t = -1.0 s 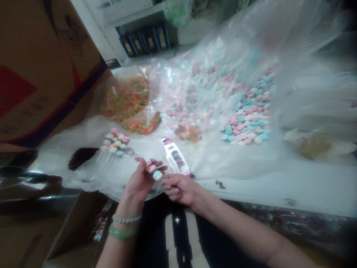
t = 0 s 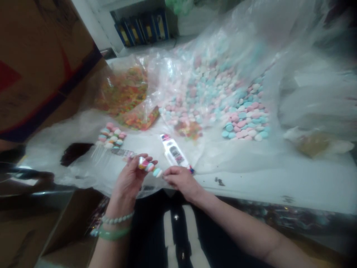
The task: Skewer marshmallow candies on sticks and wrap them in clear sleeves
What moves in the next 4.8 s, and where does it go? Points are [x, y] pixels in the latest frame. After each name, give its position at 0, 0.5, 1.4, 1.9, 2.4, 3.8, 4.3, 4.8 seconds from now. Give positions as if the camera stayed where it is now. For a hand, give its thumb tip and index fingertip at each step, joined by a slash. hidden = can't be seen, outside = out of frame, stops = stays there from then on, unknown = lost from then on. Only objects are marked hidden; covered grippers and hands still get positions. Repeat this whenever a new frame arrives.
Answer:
clear printed sleeve: [129, 156] [133, 159] [138, 157] [137, 157] [137, 158] [129, 161] [127, 161] [132, 164]
left hand: [141, 155]/[145, 156] [141, 156]/[143, 156] [146, 157]/[150, 159] [139, 155]/[145, 156] [141, 157]/[149, 159] [132, 160]/[136, 160] stops
right hand: [164, 178]/[164, 178] [164, 186]/[160, 185] [164, 178]/[162, 181] [162, 177]/[164, 177] [162, 179]/[158, 181] [160, 176]/[161, 176] [160, 178]/[160, 177] [160, 179]/[159, 179]

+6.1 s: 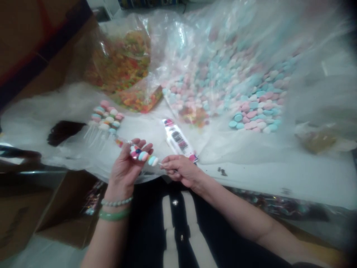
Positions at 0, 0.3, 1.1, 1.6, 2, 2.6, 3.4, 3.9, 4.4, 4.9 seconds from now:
marshmallow candy skewer: [147, 159] [147, 157] [149, 156] [150, 157] [146, 159] [141, 164] [143, 164] [144, 163] stops
left hand: [130, 142]/[135, 141] [128, 140]/[133, 142] [129, 141]/[143, 146] [137, 142]/[145, 144] [131, 141]/[138, 143] [125, 144]/[133, 146] [125, 147]/[135, 147] [124, 145]/[135, 145] [128, 146]/[139, 147] [127, 144]/[142, 149]
right hand: [163, 168]/[162, 166] [162, 166]/[162, 166] [163, 166]/[161, 167] [162, 168]/[160, 171] [160, 169]/[159, 169] [153, 176]/[153, 176] [152, 177]/[154, 177] [155, 174]/[156, 175] [158, 175]/[157, 181] [158, 174]/[157, 173]

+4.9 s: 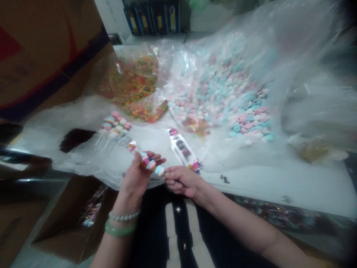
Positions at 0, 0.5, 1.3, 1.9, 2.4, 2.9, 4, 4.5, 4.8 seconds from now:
marshmallow candy skewer: [155, 167] [151, 167] [153, 165] [152, 165] [155, 165] [153, 164] [151, 163] [147, 165] [140, 169]
clear printed sleeve: [139, 153] [133, 154] [140, 156] [139, 157] [143, 157] [144, 156] [142, 158] [140, 158] [132, 164]
left hand: [138, 150]/[151, 155] [130, 146]/[143, 146] [141, 151]/[149, 156] [140, 151]/[143, 152] [147, 152]/[151, 153] [144, 153]/[153, 155] [141, 149]/[147, 152] [137, 151]/[147, 153] [136, 154]/[135, 158]
right hand: [165, 179]/[164, 178] [163, 179]/[162, 178] [164, 174]/[160, 177] [161, 173]/[162, 175] [164, 172]/[163, 177] [160, 173]/[156, 177] [161, 174]/[162, 175] [156, 175]/[158, 177] [153, 179]/[157, 178]

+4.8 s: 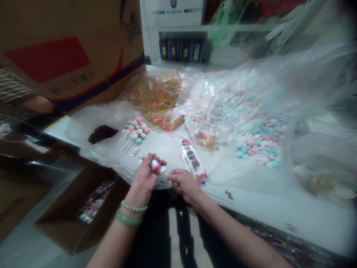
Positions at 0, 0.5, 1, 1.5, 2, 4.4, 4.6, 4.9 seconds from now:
marshmallow candy skewer: [157, 167] [154, 167] [152, 159] [147, 156] [147, 161] [150, 149] stops
clear printed sleeve: [151, 162] [149, 160] [148, 154] [142, 151] [144, 157] [149, 147] stops
left hand: [155, 154]/[154, 157] [148, 153]/[151, 154] [141, 145]/[154, 148] [144, 148]/[147, 148] [146, 148]/[147, 148] [159, 153]/[158, 157] [159, 151]/[158, 154] [164, 151]/[166, 151]
right hand: [167, 178]/[169, 178] [169, 181]/[167, 187] [162, 169]/[158, 175] [161, 169]/[158, 174] [159, 172]/[159, 176] unknown

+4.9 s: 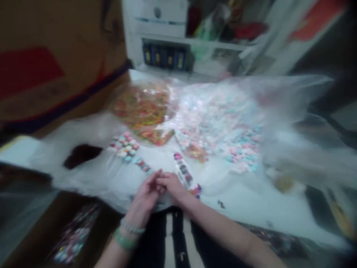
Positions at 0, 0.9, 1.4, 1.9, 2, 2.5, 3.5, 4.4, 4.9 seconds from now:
marshmallow candy skewer: [146, 168] [170, 163] [164, 165] [171, 163] [173, 163] [175, 163] [174, 180] [148, 189] hidden
clear printed sleeve: [144, 166] [171, 160] [165, 163] [172, 161] [174, 161] [176, 161] [176, 178] [146, 190] hidden
gold twist tie: hidden hidden [179, 168] [170, 171] [167, 169] [169, 172] hidden [152, 186] hidden
left hand: [162, 172]/[163, 171] [169, 170]/[165, 175] [166, 172]/[162, 178] [170, 173]/[166, 178] [172, 174]/[169, 179] [174, 172]/[169, 179] [167, 186]/[164, 192] [152, 193]/[152, 192] unknown
right hand: [157, 179]/[158, 183] [183, 174]/[179, 174] [178, 172]/[180, 175] [174, 174]/[171, 176] [173, 175]/[168, 176] [177, 178]/[170, 173] [167, 190]/[168, 191] [151, 188]/[153, 191] [186, 170]/[185, 173]

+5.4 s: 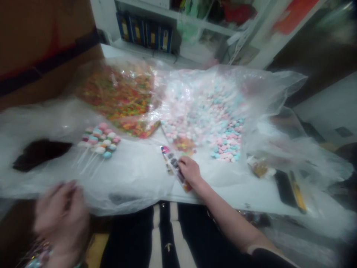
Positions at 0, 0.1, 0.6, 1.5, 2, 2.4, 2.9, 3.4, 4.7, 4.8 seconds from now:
clear printed sleeve: hidden hidden hidden [165, 159] [141, 164] [141, 169] [129, 172] [96, 177] [52, 186] [54, 183]
left hand: [90, 186]/[87, 177] [120, 182]/[122, 171] [164, 192]/[167, 178] [161, 190]/[164, 178] [144, 158]/[143, 158] [143, 163]/[143, 166] [131, 162]/[131, 167] [96, 164]/[99, 173] [56, 183]/[52, 182] [57, 177]/[55, 177]
right hand: [179, 164]/[175, 164] [175, 167]/[172, 167] [179, 179]/[180, 165] [170, 154]/[168, 153] [146, 166]/[147, 163] [166, 160]/[165, 160] [137, 172]/[140, 173] [116, 174]/[118, 179] [92, 166]/[95, 169] [114, 173]/[118, 179]

